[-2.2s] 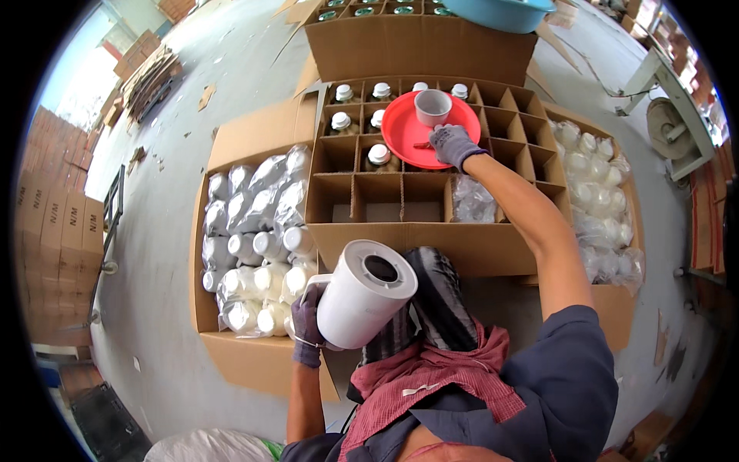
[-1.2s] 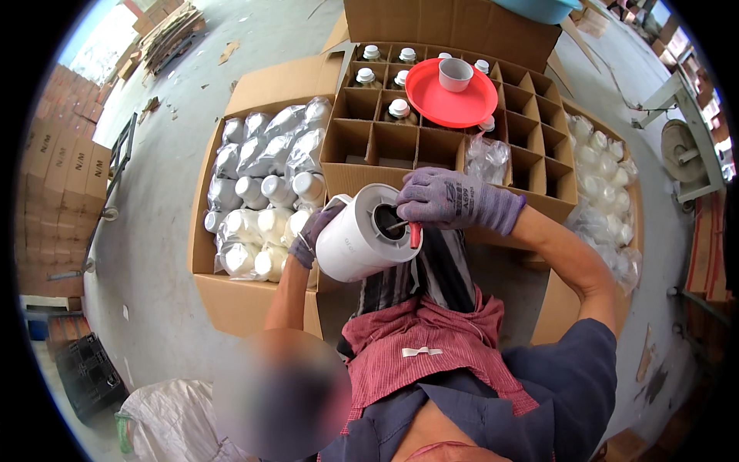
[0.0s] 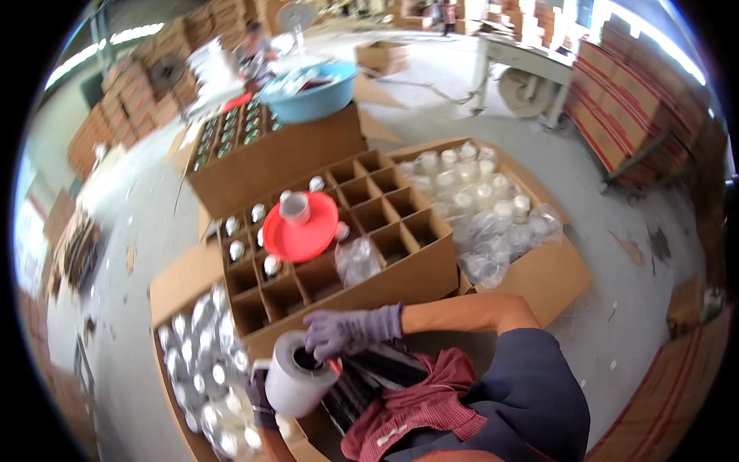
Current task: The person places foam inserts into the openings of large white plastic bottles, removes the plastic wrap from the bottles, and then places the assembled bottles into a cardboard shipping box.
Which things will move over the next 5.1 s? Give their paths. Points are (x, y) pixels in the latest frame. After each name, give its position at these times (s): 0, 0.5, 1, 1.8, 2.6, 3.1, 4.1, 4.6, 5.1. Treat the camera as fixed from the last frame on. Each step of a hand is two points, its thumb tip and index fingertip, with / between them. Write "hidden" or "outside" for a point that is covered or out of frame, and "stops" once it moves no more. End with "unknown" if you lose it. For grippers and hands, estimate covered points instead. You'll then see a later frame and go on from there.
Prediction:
white thermos bottle with handle: (296, 375) (311, 372) (312, 365) (322, 381) (288, 365) (278, 368) (280, 347) (280, 343) (287, 332)
red-handled hand tool: (334, 366) (337, 326) (349, 322) (311, 328) (342, 261) (312, 248) (397, 230) stops
red plastic basin: (300, 226) (300, 226) (300, 226) (300, 226) (300, 226) (300, 226) (389, 209) (394, 210) (394, 210)
white thermos cup lid: (296, 208) (296, 208) (296, 208) (296, 208) (296, 208) (296, 208) (296, 208) (409, 190) (339, 308)
left hand: (297, 364)/(284, 355) (255, 364)/(264, 372) (270, 374)/(271, 370) (284, 370)/(279, 359) (312, 400)/(297, 388) (294, 399)/(295, 386) (292, 375)/(297, 365) (301, 371)/(301, 362) (310, 361)/(305, 353)
right hand: (330, 358)/(325, 357) (328, 340)/(337, 339) (345, 344)/(346, 348) (308, 341)/(314, 349) (334, 265)/(334, 273) (317, 251)/(313, 235) (353, 239)/(351, 226) (408, 199)/(417, 190) (358, 322)/(343, 299)

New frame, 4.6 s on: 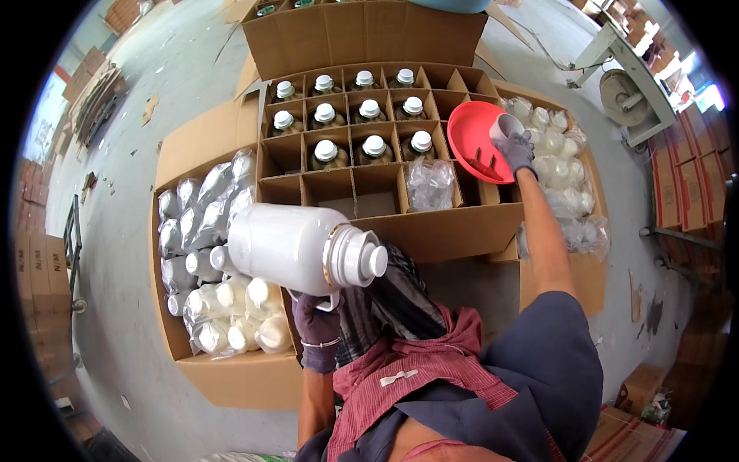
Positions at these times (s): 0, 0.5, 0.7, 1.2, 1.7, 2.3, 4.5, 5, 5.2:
white thermos bottle with handle: (300, 248) (317, 244) (331, 256) (309, 242) (391, 335) (376, 321) (399, 346) stops
white thermos cup lid: (506, 129) (414, 258) (411, 276) (409, 267) (361, 309) (324, 300) (397, 330) (397, 330) (408, 314)
clear plastic bag: hidden hidden hidden hidden hidden (260, 212) (347, 268) (406, 312) (398, 316)
left hand: (318, 293)/(321, 281) (336, 289)/(332, 276) (340, 296)/(324, 277) (324, 283)/(315, 264) (348, 337)/(360, 322) (269, 216)/(240, 212) (323, 317)/(341, 312) (350, 377)/(354, 369) (353, 324)/(351, 299)
right hand: (496, 136)/(509, 131) (414, 265)/(413, 237) (417, 239)/(418, 214) (437, 225)/(403, 217) (385, 258)/(366, 258) (363, 265)/(353, 267) (416, 257)/(417, 242) (449, 364)/(445, 360) (447, 360)/(442, 354)

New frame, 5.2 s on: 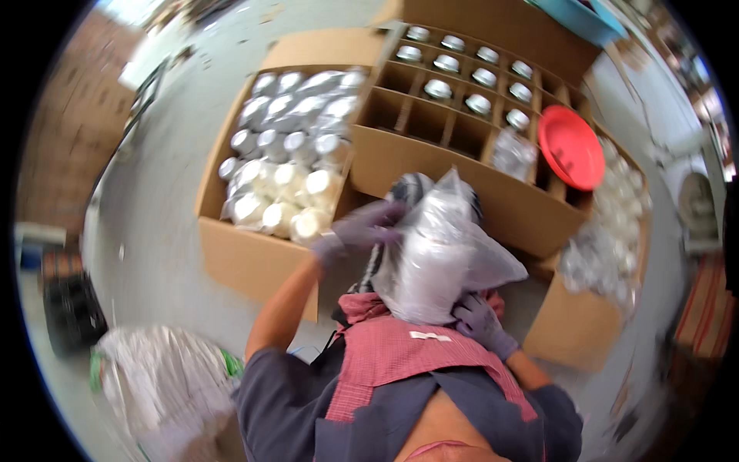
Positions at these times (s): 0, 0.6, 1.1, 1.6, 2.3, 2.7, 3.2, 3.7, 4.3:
white thermos bottle with handle: (430, 268) (397, 245) (503, 210) (563, 143) (592, 183) (590, 194) (579, 202) (587, 199) (610, 209)
white thermos cup lid: (476, 210) (514, 188) (540, 173) (616, 146) (634, 175) (634, 193) (628, 201) (636, 199) (644, 205)
clear plastic bag: (441, 252) (382, 240) (492, 199) (581, 151) (596, 180) (593, 191) (580, 198) (589, 195) (605, 198)
cream thermos shell with handle: hidden hidden (625, 265) (625, 265) (625, 265) (619, 264) (618, 265) (623, 254) (620, 250)
crumpled clear plastic bag: hidden hidden hidden (627, 264) (622, 263) (620, 260) (626, 258) (639, 254) (638, 258)
cream thermos cup lid: hidden hidden (629, 265) (629, 265) (629, 265) (625, 264) (627, 266) (634, 254) (643, 237)
left hand: (401, 234)/(410, 213) (363, 280)/(381, 267) (460, 243)/(474, 235) (564, 176)/(565, 178) (580, 206)/(578, 203) (583, 217)/(579, 218) (578, 223)/(572, 221) (584, 224)/(582, 214) (594, 233)/(592, 230)
right hand: (458, 324)/(457, 315) (454, 223)/(444, 208) (608, 269)/(610, 255) (548, 259)/(554, 249) (606, 260)/(611, 256) (611, 254)/(608, 253) (610, 251)/(613, 247) (633, 241)/(632, 238) (635, 269)/(637, 269)

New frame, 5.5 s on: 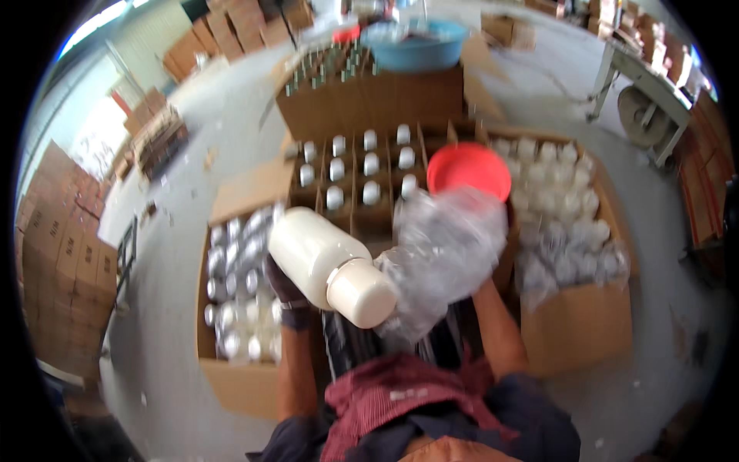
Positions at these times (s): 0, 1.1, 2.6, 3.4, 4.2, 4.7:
cream thermos shell with handle: (320, 256) (353, 337) (353, 337) (353, 337) (398, 351) (359, 329)
crumpled clear plastic bag: (445, 254) (413, 233) (395, 241) (385, 230) stops
cream thermos cup lid: (363, 293) hidden hidden hidden (351, 389) (333, 384)
round cream thermos base with black center: hidden (340, 308) (340, 308) (340, 308) (418, 314) (361, 296)
left hand: (270, 254)/(290, 235) (399, 239)/(404, 226) (378, 230)/(383, 213) (296, 313)/(322, 309) (357, 393)/(343, 349) (319, 354)/(355, 352)
right hand: (432, 210)/(428, 199) (396, 232)/(393, 225) (378, 257)/(378, 247) (384, 313)/(378, 302) (439, 319)/(437, 309) (378, 322)/(375, 292)

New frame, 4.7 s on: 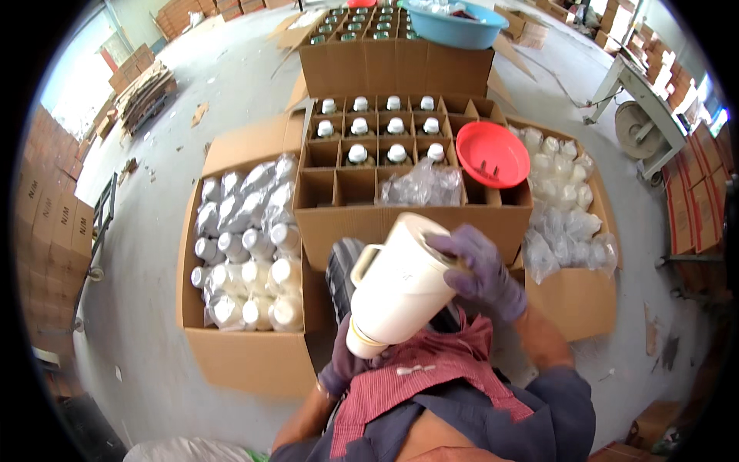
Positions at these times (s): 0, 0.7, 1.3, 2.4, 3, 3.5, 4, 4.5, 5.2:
cream thermos shell with handle: (404, 283) (403, 310) (400, 303) stops
cream thermos cup lid: (361, 346) (452, 153) (509, 149) stops
round cream thermos base with black center: (431, 241) (395, 278) (403, 276) (408, 260) (358, 199) (377, 193) (394, 187) stops
silver glass thermos liner with white stopper: (434, 155) (434, 155) (434, 155) (434, 155) (434, 155) (446, 160) (453, 163) (444, 157) (402, 147)
left hand: (348, 312)/(388, 310) (426, 138)/(438, 144) (354, 262)/(366, 256) (400, 300)/(400, 237) (370, 219)/(363, 194) (399, 191)/(424, 154) (473, 293)/(511, 254) (478, 282)/(518, 223) (380, 185)/(350, 134)
right hand: (444, 271)/(437, 241) (395, 299)/(398, 287) (441, 269)/(437, 255) (410, 225)/(403, 212) (369, 213)/(366, 177) (382, 189)/(392, 170) (442, 172)/(441, 158) (434, 161)/(435, 141) (464, 150)/(447, 150)

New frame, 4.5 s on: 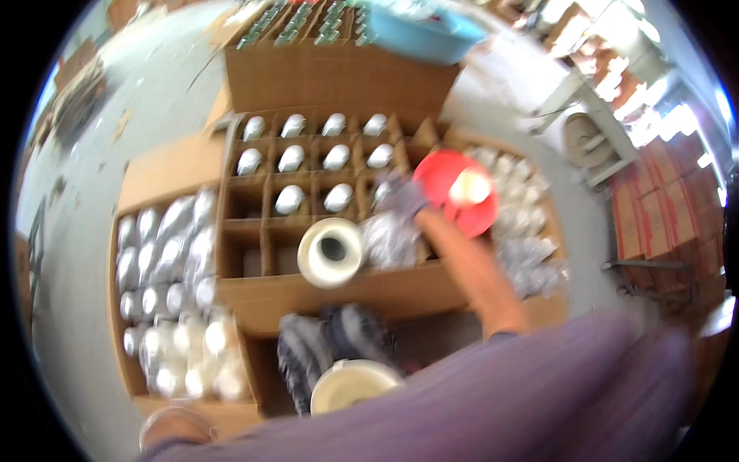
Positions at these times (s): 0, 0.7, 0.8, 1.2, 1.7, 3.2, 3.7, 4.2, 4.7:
cream thermos shell with handle: (356, 390) (356, 390) (356, 390) (356, 390) hidden (351, 436) (331, 419) (346, 393) (356, 400)
round cream thermos base with black center: (331, 252) (331, 252) (331, 252) (331, 252) (331, 252) (331, 252) (331, 252) (331, 252) (294, 287)
silver glass thermos liner with white stopper: (386, 193) (348, 246) (351, 254) (317, 342) (347, 384) (362, 425) (353, 399) (341, 371) (347, 380)
left hand: outside/(527, 411) (320, 298)/(268, 219) (319, 303)/(256, 218) (209, 307)/(207, 266) (327, 394)/(302, 337) (325, 405)/(326, 365) (291, 395)/(283, 361) (329, 371)/(344, 343) (274, 286)/(302, 257)
right hand: (373, 199)/(374, 172) (423, 212)/(400, 212) (420, 226)/(398, 219) (358, 353)/(378, 312) unknown

